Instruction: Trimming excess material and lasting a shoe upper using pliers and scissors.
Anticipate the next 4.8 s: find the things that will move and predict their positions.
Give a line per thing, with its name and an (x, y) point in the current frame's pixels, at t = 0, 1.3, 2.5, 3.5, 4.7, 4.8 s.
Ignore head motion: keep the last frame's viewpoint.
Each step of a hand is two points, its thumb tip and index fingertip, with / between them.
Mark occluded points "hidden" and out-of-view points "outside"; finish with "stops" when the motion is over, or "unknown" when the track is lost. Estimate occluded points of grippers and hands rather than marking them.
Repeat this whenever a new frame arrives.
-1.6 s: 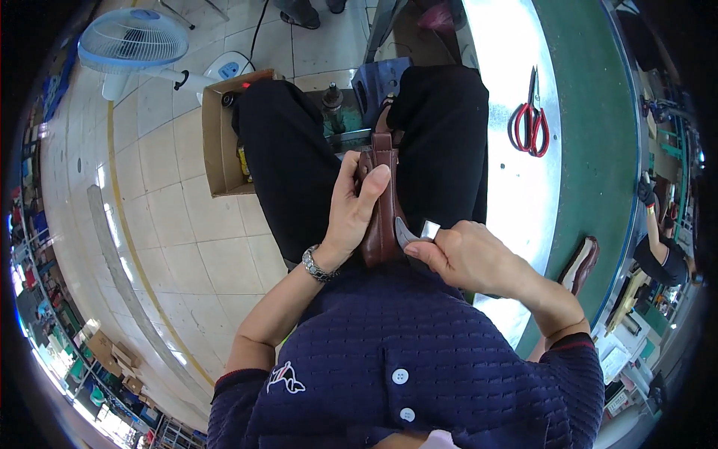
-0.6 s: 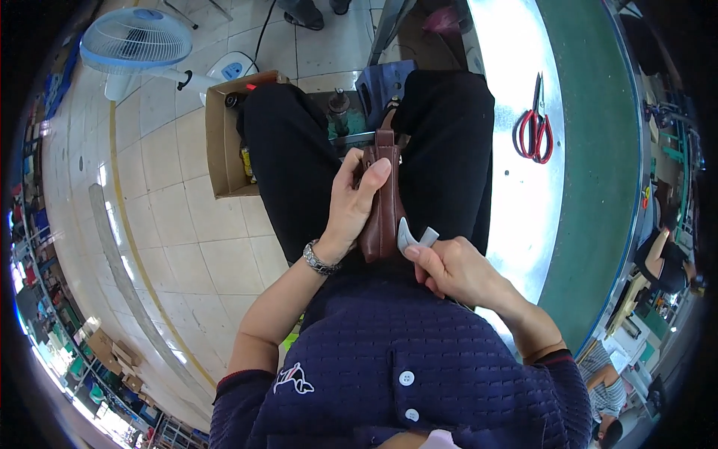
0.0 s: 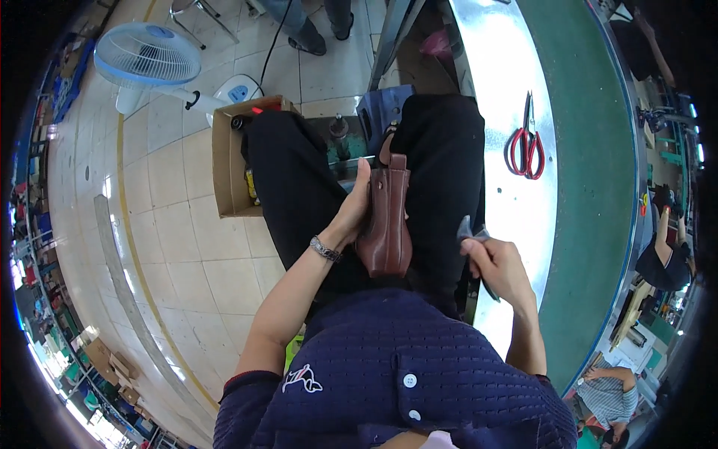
brown leather ankle boot: (387, 219) (563, 158) hidden hidden (598, 215) (598, 215)
green-handled lasting pliers: (477, 253) (509, 228) stops
left hand: (351, 159)/(397, 190) (396, 127)/(423, 144) (382, 161)/(385, 160) (371, 156)/(373, 152) (362, 166)/(365, 164) (361, 164)/(364, 162)
right hand: (461, 247)/(466, 263) (489, 168)/(501, 155) (364, 157)/(363, 153) (362, 155)/(360, 155) (347, 163)/(346, 161) (346, 163)/(345, 162)

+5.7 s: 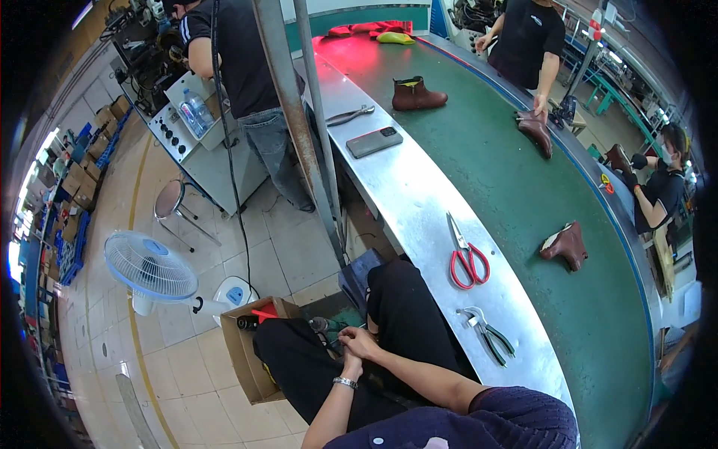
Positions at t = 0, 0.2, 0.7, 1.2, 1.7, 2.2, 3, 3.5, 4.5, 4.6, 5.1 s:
left hand: (347, 337)/(354, 334) (349, 335)/(354, 333) (361, 335)/(365, 332) (373, 344)/(374, 339) (368, 349)/(371, 345) (366, 344)/(369, 340) (372, 352)/(372, 346) (373, 350)/(373, 346) (358, 346)/(365, 339) (363, 344)/(369, 338) (362, 350)/(366, 350)
right hand: (339, 338)/(339, 336) (340, 339)/(339, 338) (347, 337)/(346, 335) (348, 341)/(347, 339) (346, 344)/(344, 342) (344, 345)/(343, 343) (345, 346)/(344, 343) (346, 345)/(345, 342) (340, 340)/(338, 336) (342, 332)/(339, 328) (420, 123)/(416, 123)

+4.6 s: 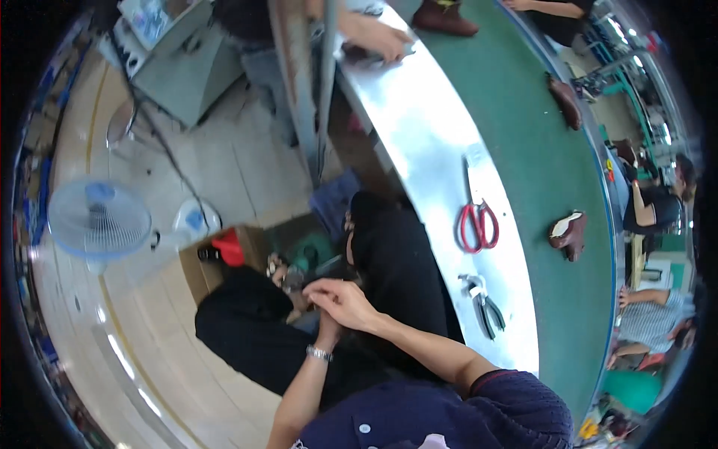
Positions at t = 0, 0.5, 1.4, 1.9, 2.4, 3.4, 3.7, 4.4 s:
brown leather ankle boot: (442, 19) (442, 19) (487, 44) (468, 342) (359, 359) (321, 340) (324, 344) (323, 348)
green-handled lasting pliers: (481, 302) (481, 302) (481, 302) (481, 302) (472, 308) (442, 326) (340, 318) (344, 306)
left hand: (349, 286)/(355, 279) (346, 293)/(350, 292) (349, 286)/(353, 285) (429, 362)/(410, 258) (375, 377)/(329, 311) (311, 325)/(301, 291) (283, 294)/(276, 258) (283, 274)/(291, 251)
right hand: (331, 285)/(327, 278) (464, 40)/(457, 39) (502, 32)/(505, 36) (517, 238)/(531, 264) (387, 305)/(375, 294) (437, 338)/(427, 293) (351, 340)/(331, 285) (348, 320)/(328, 273)

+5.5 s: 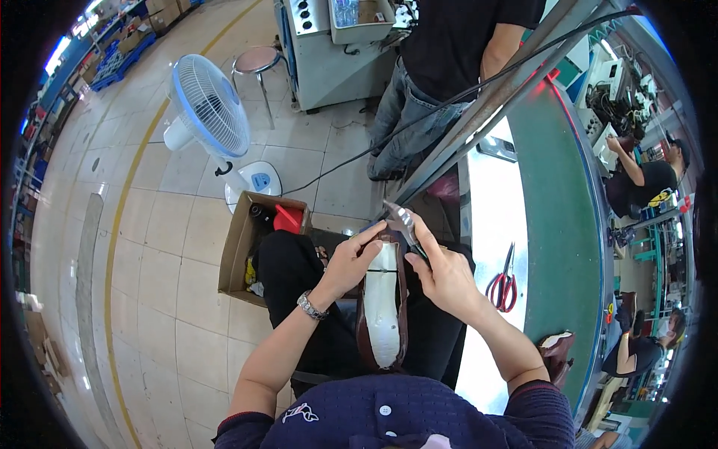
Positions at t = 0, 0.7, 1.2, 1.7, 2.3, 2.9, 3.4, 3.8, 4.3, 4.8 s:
brown leather ankle boot: (383, 301) (381, 304) (377, 304) (375, 305) (379, 301) (389, 302) (389, 302) (369, 298) (359, 299) (430, 267)
green-handled lasting pliers: (411, 236) (474, 241) (489, 256) (489, 256) (489, 256) (489, 256) (489, 256) (489, 256) (485, 250) (502, 267)
red-handled scissors: (504, 282) (504, 282) (505, 283) (486, 324) (413, 338) (495, 333) (500, 335) stops
thin black band: (383, 271) (383, 271) (375, 272) (374, 272) (377, 270) (342, 273) (246, 218) hidden hidden hidden
left hand: (380, 246)/(382, 225) (376, 246)/(376, 229) (372, 245)/(373, 234) (387, 242)/(385, 231) (387, 291)/(358, 251) (361, 269)/(362, 266) (246, 236)/(238, 223) (361, 321)/(337, 282) (323, 306)/(314, 318) (446, 275)/(445, 250)
right hand: (412, 261)/(411, 215) (466, 257)/(481, 230) (502, 285)/(512, 283) (486, 329)/(469, 322) (419, 339)/(409, 366) (488, 339)/(497, 340) (439, 336)/(446, 313) (395, 354)/(397, 320) (481, 249)/(496, 243) (500, 262)/(502, 251)

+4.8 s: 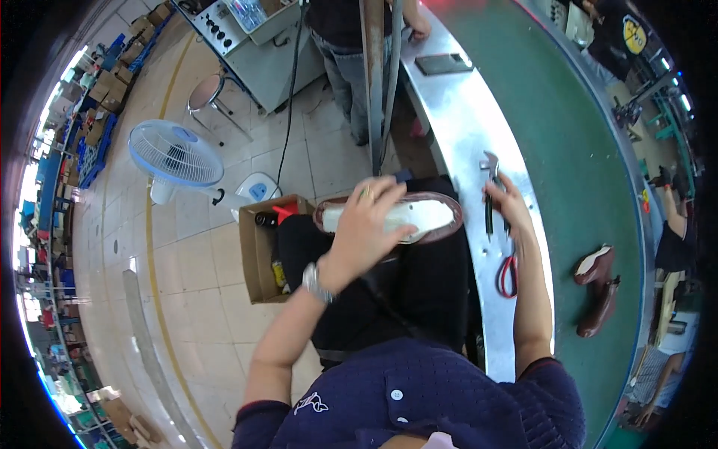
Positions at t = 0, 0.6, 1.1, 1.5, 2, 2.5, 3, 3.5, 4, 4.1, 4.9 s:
brown leather ankle boot: (388, 219) (394, 186) (381, 206) (387, 211) (388, 207) (385, 208) stops
green-handled lasting pliers: (495, 189) (451, 190) (440, 200) (440, 209) (461, 160) (450, 185) (448, 185) (444, 168) (431, 189) (432, 182) (401, 195)
left hand: (409, 222)/(398, 196) (391, 144)/(380, 152) (411, 224)/(389, 170) (413, 230)/(398, 184) (414, 225)/(401, 187) (414, 223)/(400, 187) (409, 220)/(398, 187) (408, 218)/(398, 190) (408, 220)/(398, 195) (409, 221)/(398, 195) (382, 224)/(374, 194)
right hand: (488, 185)/(491, 171) (456, 203)/(445, 173) (437, 213)/(427, 178) (443, 228)/(441, 192) (459, 187)/(455, 146) (447, 192)/(440, 156) (446, 194)/(445, 158) (441, 189)/(440, 149) (438, 205)/(423, 163) (436, 206)/(422, 162) (420, 211)/(387, 167)

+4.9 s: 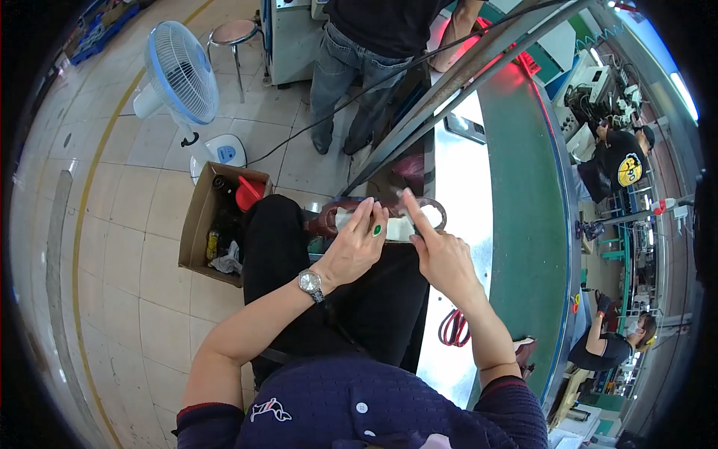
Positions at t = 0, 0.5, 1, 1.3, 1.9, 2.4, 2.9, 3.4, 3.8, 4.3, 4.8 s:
brown leather ankle boot: (379, 222) (379, 221) (378, 220) (378, 221) (339, 269) stops
green-handled lasting pliers: (411, 222) (395, 221) (381, 211) (372, 214) (398, 279) (337, 288) (348, 287) (335, 218) (334, 238) (319, 253) (305, 265)
left hand: (374, 240)/(382, 210) (356, 231)/(361, 196) (354, 244)/(354, 199) (354, 246)/(346, 188) (333, 298)/(311, 248) (309, 288)/(301, 264) (321, 248)/(328, 226) (325, 250)/(327, 225) (330, 259)/(330, 231) (332, 284)/(327, 243) (327, 283)/(320, 253)
right hand: (417, 242)/(414, 193) (403, 241)/(404, 193) (385, 238)/(391, 185) (378, 237)/(385, 185) (398, 296)/(396, 256) (376, 309)/(333, 273) (373, 308)/(342, 274) (361, 238)/(329, 201) (354, 256)/(322, 223) (349, 276)/(313, 241) (341, 284)/(303, 254)

